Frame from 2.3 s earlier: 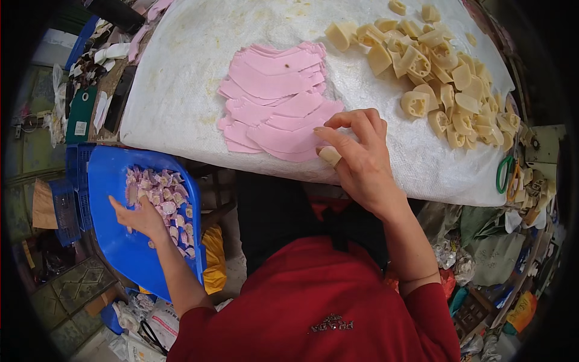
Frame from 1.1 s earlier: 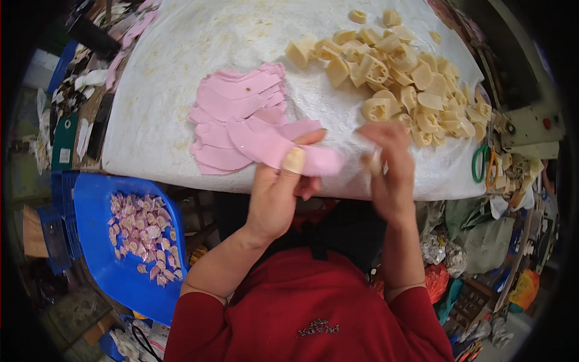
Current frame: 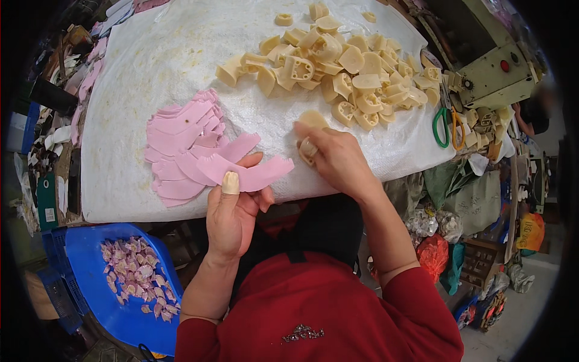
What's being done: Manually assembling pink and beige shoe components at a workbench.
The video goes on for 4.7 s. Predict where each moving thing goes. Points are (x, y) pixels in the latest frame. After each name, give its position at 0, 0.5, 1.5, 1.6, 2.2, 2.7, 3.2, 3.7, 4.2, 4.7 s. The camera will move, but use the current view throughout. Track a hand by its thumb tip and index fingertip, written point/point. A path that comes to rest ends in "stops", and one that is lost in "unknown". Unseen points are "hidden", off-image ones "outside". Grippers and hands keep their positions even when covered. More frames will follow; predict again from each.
curved pink fabric strip: (246, 176) (249, 174) (256, 180) (258, 180) (250, 181) (270, 197) (273, 195) (275, 205) (292, 189) (289, 194)
beige plastic shoe heel: (310, 127) (306, 168) (273, 191) (275, 197) (269, 190) (270, 186) (280, 189) (269, 199) (279, 210) (277, 191)
left hand: (226, 172)/(259, 156) (235, 174)/(251, 151) (244, 188)/(267, 163) (244, 189)/(270, 168) (245, 192)/(266, 171) (259, 196)/(258, 179) (265, 201)/(266, 183) (273, 204)/(269, 204) (280, 219)/(276, 219) (271, 202)/(271, 199)
right hand: (314, 145)/(307, 128) (310, 184)/(301, 163) (289, 190)/(291, 175) (285, 192)/(289, 181) (278, 187)/(280, 175) (288, 197)/(284, 188) (293, 199)/(283, 188) (294, 207)/(279, 197) (318, 183)/(297, 178) (295, 196)/(282, 181)

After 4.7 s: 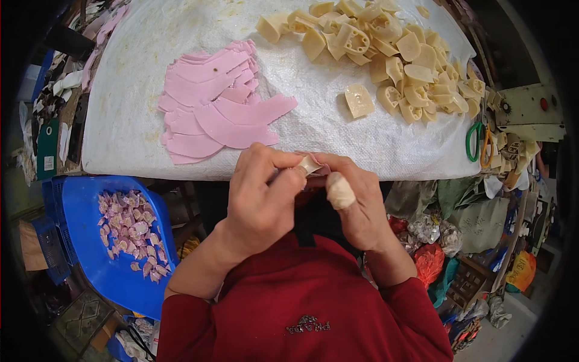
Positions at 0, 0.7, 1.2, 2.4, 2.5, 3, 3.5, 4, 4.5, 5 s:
curved pink fabric strip: (318, 171) (322, 175) (318, 179) (300, 170) (305, 172) (302, 184) (287, 165) (294, 202) (309, 206) (303, 193)
beige plastic shoe heel: (309, 166) (314, 170) (314, 164) (307, 182) (310, 184) (306, 193) (291, 173) (296, 184) (303, 191) (291, 182)
left hand: (296, 176)/(299, 174) (310, 185)/(306, 177) (309, 170)/(302, 163) (303, 185)/(308, 140) (307, 188)/(310, 138) (311, 203)/(312, 153) (278, 188)/(273, 127) (309, 206)/(298, 163) (313, 194)/(301, 164) (304, 180)/(281, 163)
right hand: (328, 176)/(314, 156) (320, 161)/(308, 136) (323, 165)/(323, 154) (309, 197)/(314, 169) (320, 186)/(317, 160) (326, 210)/(299, 174) (318, 177)/(296, 145) (339, 179)/(304, 163) (312, 166)/(301, 161) (319, 158)/(291, 153)

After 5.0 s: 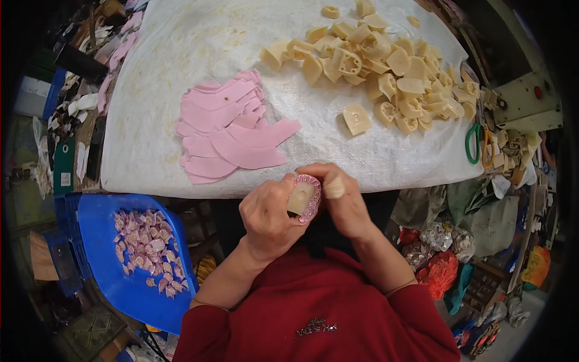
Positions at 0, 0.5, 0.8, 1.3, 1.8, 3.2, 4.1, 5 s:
curved pink fabric strip: (312, 206) (122, 241) hidden hidden hidden hidden hidden hidden
beige plastic shoe heel: (301, 197) (120, 236) hidden hidden hidden hidden hidden hidden
curved pink fabric strip: (244, 157) (244, 157) (250, 153) (298, 112) (275, 167) (282, 170) (301, 183) (296, 168)
beige plastic shoe heel: (356, 119) (356, 119) (356, 119) (356, 119) (355, 135) (309, 188) (306, 173) (297, 183)
left hand: (313, 195)/(292, 180) (131, 230)/(110, 231) (157, 202)/(138, 192) (286, 184)/(287, 155) (271, 161)/(291, 141) (279, 177)/(306, 163) (298, 187)/(296, 172) (288, 193)/(289, 191)
right hand: (324, 174)/(301, 172) (297, 172)/(282, 154) (292, 164)/(277, 153) (337, 132)/(335, 126) (356, 140)/(345, 120) (318, 188)/(321, 179) (322, 188)/(315, 177) (319, 197)/(316, 180)

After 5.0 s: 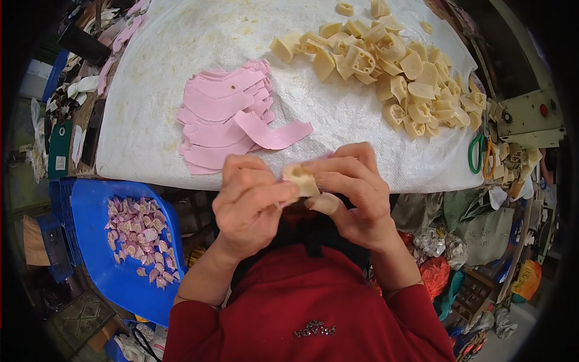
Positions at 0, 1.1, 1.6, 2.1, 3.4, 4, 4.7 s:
curved pink fabric strip: (303, 165) (326, 189) (330, 188) (332, 194) (314, 188) (319, 192) (313, 175)
beige plastic shoe heel: (301, 180) (315, 190) (323, 185) (323, 184) (320, 202) (323, 200) (312, 185)
left hand: (291, 190)/(293, 188) (303, 195)/(296, 197) (317, 193)/(315, 186) (323, 188)/(317, 180) (304, 206)/(319, 152) (313, 197)/(317, 157) (334, 230)/(296, 145)
right hand: (323, 195)/(322, 178) (346, 174)/(324, 168) (330, 171)/(321, 150) (338, 179)/(333, 171) (340, 178)/(315, 168) (335, 204)/(312, 179) (309, 191)/(314, 168)

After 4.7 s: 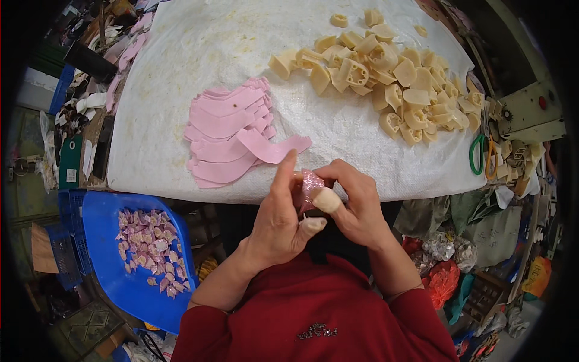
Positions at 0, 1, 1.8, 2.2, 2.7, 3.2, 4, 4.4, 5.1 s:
curved pink fabric strip: (310, 184) (321, 213) (183, 189) hidden hidden hidden hidden hidden hidden
beige plastic shoe heel: (309, 193) (313, 198) (183, 198) hidden hidden hidden hidden hidden hidden
curved pink fabric strip: (271, 152) (271, 152) (271, 152) (266, 148) (286, 162) (290, 163) (290, 175) (280, 177) (296, 187)
beige plastic shoe heel: (356, 74) (356, 74) (356, 74) (356, 74) (356, 74) (340, 131) (313, 193) (305, 190) (299, 177)
left hand: (330, 235)/(292, 156) (328, 198)/(310, 179) (200, 194)/(177, 186) (151, 215)/(131, 208) (275, 149)/(299, 140) (273, 159)/(290, 143) (277, 179)/(307, 167) (282, 187)/(300, 171) (285, 185)/(290, 172)
right hand: (308, 198)/(312, 177) (321, 180)/(313, 177) (299, 167)/(296, 146) (306, 159)/(293, 147) (326, 173)/(322, 155) (341, 145)/(334, 116) (321, 192)/(327, 183) (316, 193)/(314, 179) (315, 192)/(310, 179)

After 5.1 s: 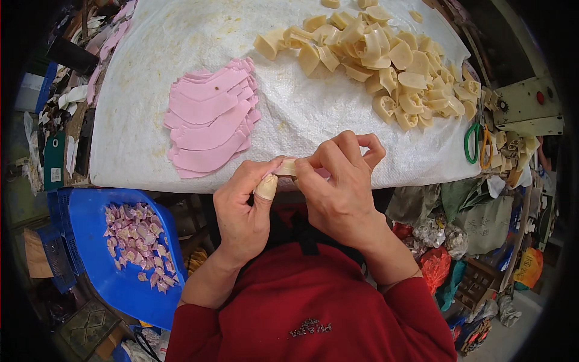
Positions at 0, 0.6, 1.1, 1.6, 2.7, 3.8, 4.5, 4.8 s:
curved pink fabric strip: (285, 179) (291, 184) (298, 149) (318, 179) (315, 191) (298, 188) (297, 189) (292, 189)
beige plastic shoe heel: (288, 167) (300, 183) (283, 169) (306, 196) (308, 186) (313, 187) (305, 202) (300, 201)
left hand: (273, 176)/(278, 162) (297, 185)/(288, 180) (273, 183)/(278, 179) (294, 208)/(297, 206) (300, 198)/(299, 195) (299, 193)/(304, 195) (285, 197)/(295, 148) (290, 201)/(289, 147)
right hand: (306, 183)/(300, 169) (305, 195)/(301, 186) (307, 196)/(303, 176) (346, 178)/(322, 174) (313, 178)/(305, 149) (319, 201)/(311, 163) (308, 184)/(292, 173) (298, 190)/(277, 182)

